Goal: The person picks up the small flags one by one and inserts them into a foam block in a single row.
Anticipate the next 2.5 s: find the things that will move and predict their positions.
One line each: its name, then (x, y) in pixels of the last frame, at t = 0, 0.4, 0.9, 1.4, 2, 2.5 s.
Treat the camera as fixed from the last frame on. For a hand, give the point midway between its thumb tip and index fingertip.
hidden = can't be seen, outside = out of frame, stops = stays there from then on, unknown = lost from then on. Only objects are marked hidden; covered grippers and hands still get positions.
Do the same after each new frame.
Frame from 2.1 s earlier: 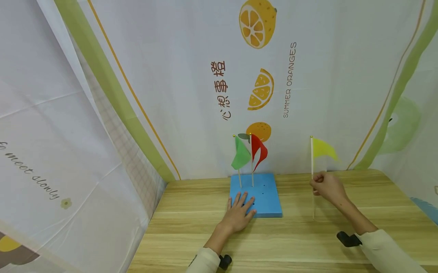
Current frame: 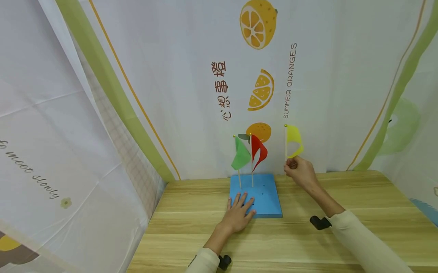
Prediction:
small yellow flag on a stick: (287, 150) (281, 150) (275, 150) (268, 150) (266, 152) hidden
right hand: (283, 166) (278, 165) (271, 164) (265, 163) (262, 164) unknown

